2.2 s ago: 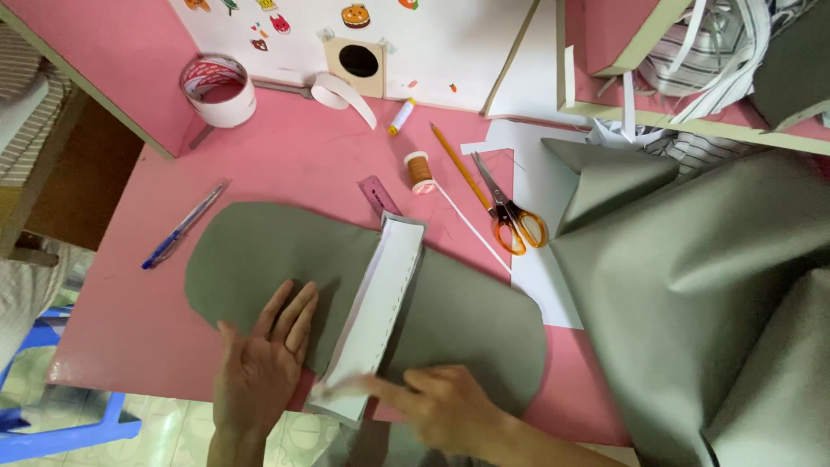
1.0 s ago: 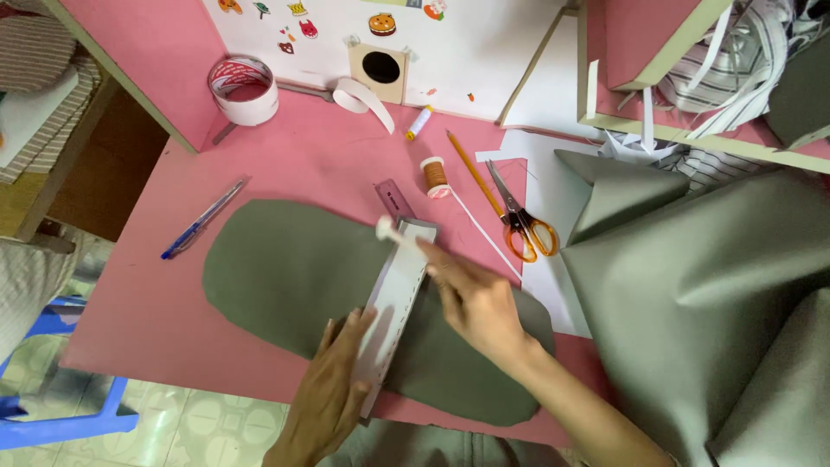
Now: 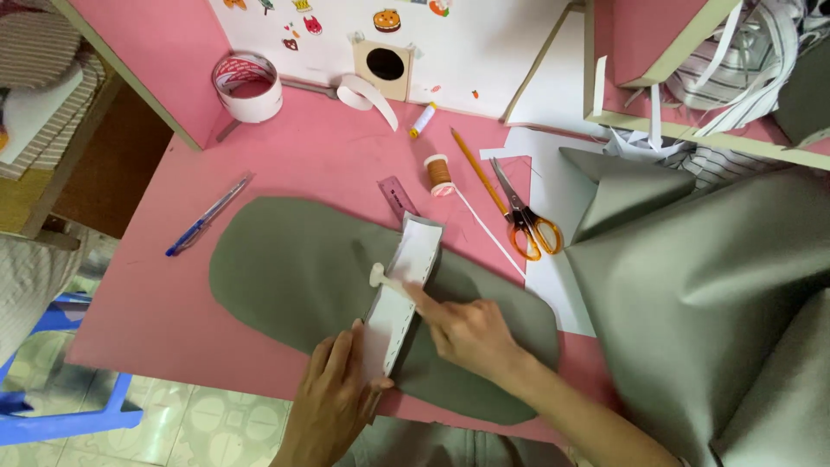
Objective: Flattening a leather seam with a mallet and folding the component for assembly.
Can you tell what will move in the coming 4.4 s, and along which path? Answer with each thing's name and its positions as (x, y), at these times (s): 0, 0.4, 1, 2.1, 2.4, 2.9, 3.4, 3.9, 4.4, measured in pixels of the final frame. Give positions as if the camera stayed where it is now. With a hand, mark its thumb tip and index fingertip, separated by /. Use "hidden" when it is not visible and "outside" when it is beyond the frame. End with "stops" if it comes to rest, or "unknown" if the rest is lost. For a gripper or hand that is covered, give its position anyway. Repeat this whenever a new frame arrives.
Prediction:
small white mallet: (405, 289) (411, 287) (387, 332) (403, 291) (414, 271) (424, 256) (399, 300) (383, 346) (426, 260)
left hand: (392, 381)/(360, 326) (362, 379)/(351, 352) (342, 390)/(340, 368) (350, 391)/(345, 368) (350, 393)/(348, 377) stops
right hand: (440, 311)/(407, 283) (439, 317)/(421, 315) (429, 354)/(402, 329) (438, 314)/(423, 285) (456, 299)/(422, 267) (464, 277)/(438, 245) (449, 322)/(417, 300) (428, 357)/(399, 336) (457, 293)/(440, 257)

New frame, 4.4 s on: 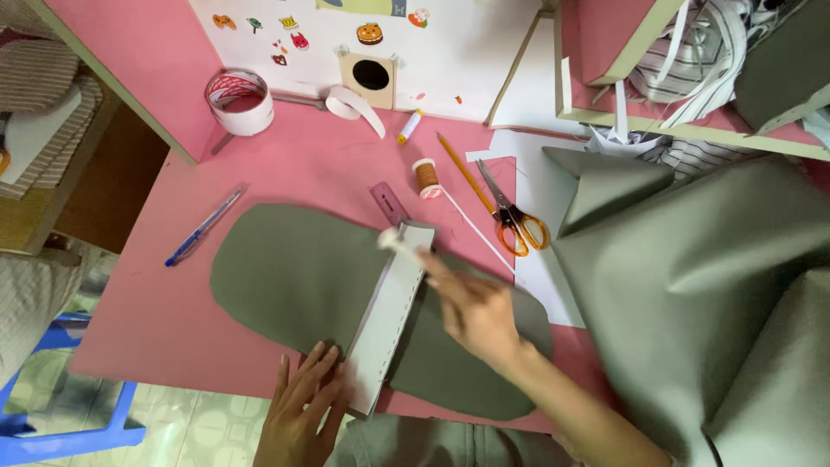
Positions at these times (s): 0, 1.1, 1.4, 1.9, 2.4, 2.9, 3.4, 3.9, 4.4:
small white mallet: (415, 257) (426, 261) (431, 251) (421, 253) (440, 245) (430, 243) (406, 270) (396, 287) (384, 308)
left hand: (346, 392)/(348, 375) (347, 390)/(347, 389) (341, 386)/(348, 382) (346, 393)/(347, 385) (345, 393)/(348, 369) (346, 395)/(350, 374) (345, 395)/(348, 372) (337, 397)/(343, 374) (328, 398)/(338, 376)
right hand: (446, 288)/(428, 253) (461, 290)/(430, 253) (468, 279)/(451, 245) (459, 287)/(431, 257) (471, 281)/(452, 261) (461, 275)/(438, 239) (448, 299)/(417, 275) (433, 310)/(401, 284) (426, 326)/(389, 307)

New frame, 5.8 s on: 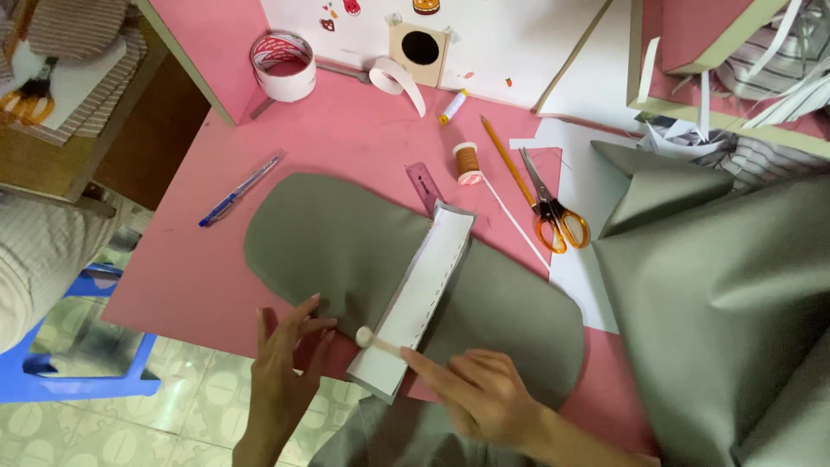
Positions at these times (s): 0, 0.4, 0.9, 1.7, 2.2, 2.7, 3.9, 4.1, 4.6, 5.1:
small white mallet: (396, 352) (404, 379) (398, 364) (400, 353) (402, 365) (419, 369) (422, 325) (417, 325) (423, 321) (439, 369)
left hand: (329, 336)/(315, 299) (325, 335)/(311, 303) (328, 335)/(322, 318) (338, 325)/(325, 307) (341, 327)/(321, 297) stops
right hand: (450, 370)/(414, 355) (443, 382)/(414, 369) (452, 382)/(414, 368) (435, 368)/(420, 339) (460, 384)/(436, 362) (457, 373)/(438, 355) (473, 347)/(432, 339) (478, 350)/(447, 333) (463, 350)/(459, 341) (469, 367)/(470, 378)

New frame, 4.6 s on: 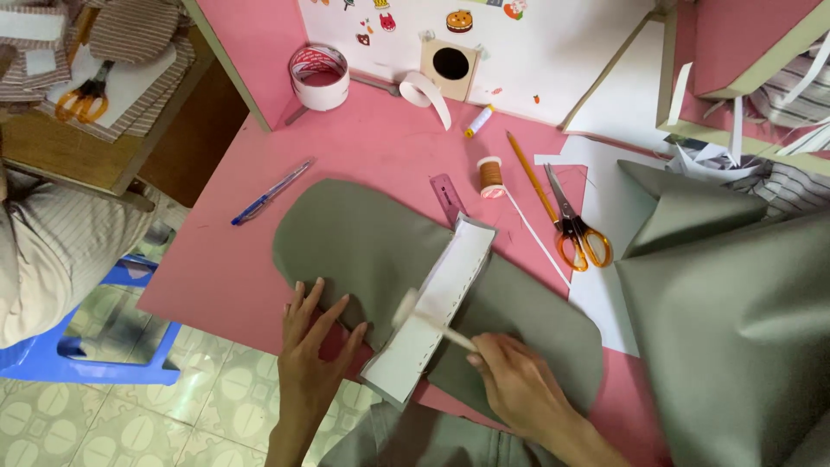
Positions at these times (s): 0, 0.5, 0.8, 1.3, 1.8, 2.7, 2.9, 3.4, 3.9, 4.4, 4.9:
small white mallet: (441, 330) (456, 378) (473, 386) (459, 351) (460, 308) (514, 265) (479, 267) (518, 250) (500, 269) (535, 286) (491, 275)
right hand: (479, 361)/(475, 353) (486, 378)/(486, 389) (494, 381)/(492, 381) (494, 372)/(502, 383) (495, 329)/(509, 346) (536, 296)/(532, 321) (507, 287)/(522, 312) (545, 286)/(549, 332) (541, 318)/(527, 310) (560, 311)/(546, 296) (510, 300)/(516, 302)

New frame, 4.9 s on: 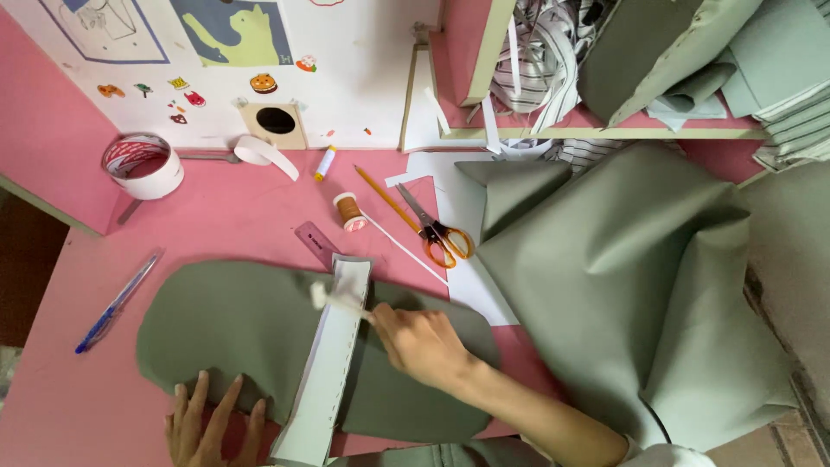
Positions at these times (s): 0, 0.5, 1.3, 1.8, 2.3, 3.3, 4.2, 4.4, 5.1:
small white mallet: (350, 307) (341, 356) (307, 415) (308, 402) (316, 373) (323, 351) (339, 331) (337, 338) (340, 301)
right hand: (373, 324)/(382, 323) (380, 352)/(380, 353) (353, 404)/(369, 400) (353, 393)/(348, 394) (364, 370)/(361, 373) (361, 362)/(345, 344) (368, 358)/(358, 342) (369, 356)/(356, 336) (368, 328)/(359, 305)

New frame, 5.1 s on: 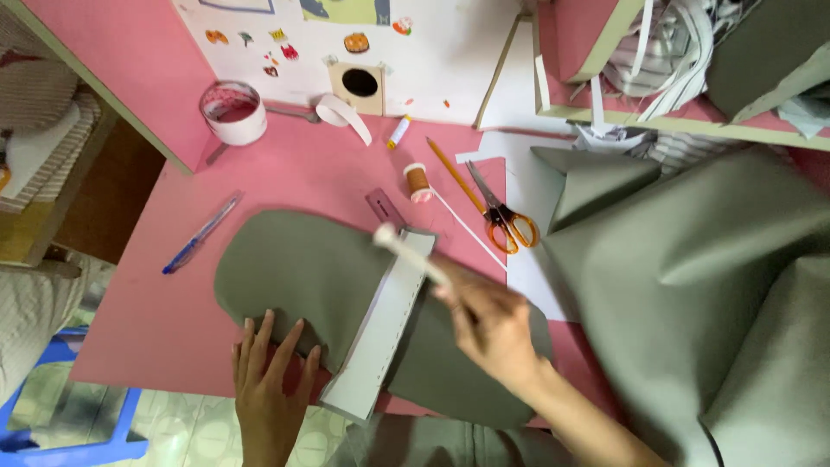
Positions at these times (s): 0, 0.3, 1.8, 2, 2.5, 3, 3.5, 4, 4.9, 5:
small white mallet: (418, 259) (431, 233) (448, 302) (457, 302) (434, 331) (459, 352) (434, 384) (418, 385) (458, 307) (514, 289)
right hand: (441, 291)/(436, 266) (452, 274)/(445, 243) (487, 328)/(478, 301) (494, 335)/(482, 305) (469, 355)/(453, 330) (486, 385)/(472, 363) (470, 416)/(461, 386) (457, 402)/(443, 378) (487, 334)/(486, 324) (513, 328)/(506, 312)

